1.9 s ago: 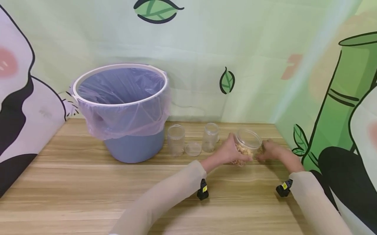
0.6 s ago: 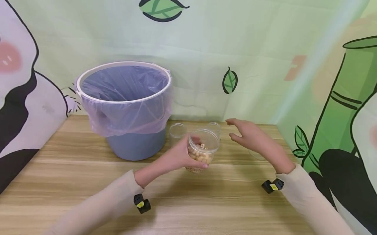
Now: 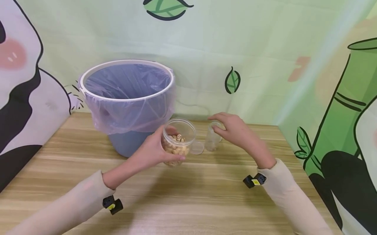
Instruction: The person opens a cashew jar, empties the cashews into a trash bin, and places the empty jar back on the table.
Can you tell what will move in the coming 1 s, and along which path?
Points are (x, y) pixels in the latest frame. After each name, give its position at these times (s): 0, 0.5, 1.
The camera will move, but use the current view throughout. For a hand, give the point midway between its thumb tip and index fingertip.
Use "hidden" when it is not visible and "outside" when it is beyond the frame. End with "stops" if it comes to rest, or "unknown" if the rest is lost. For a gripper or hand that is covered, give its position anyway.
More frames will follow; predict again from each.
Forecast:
clear plastic cashew jar: (177, 142) (164, 137) (144, 127)
left hand: (180, 142) (169, 137) (149, 128)
right hand: (207, 122) (189, 112) (175, 98)

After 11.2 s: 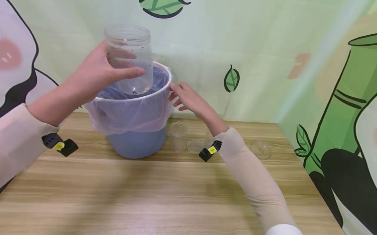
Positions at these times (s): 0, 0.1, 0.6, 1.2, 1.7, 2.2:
clear plastic cashew jar: (130, 60) (134, 63) (163, 81) (201, 112) (222, 128) (240, 142)
left hand: (141, 63) (144, 64) (168, 84) (202, 113) (219, 127) (233, 138)
right hand: (171, 91) (174, 91) (201, 105) (229, 119) (239, 128) (249, 138)

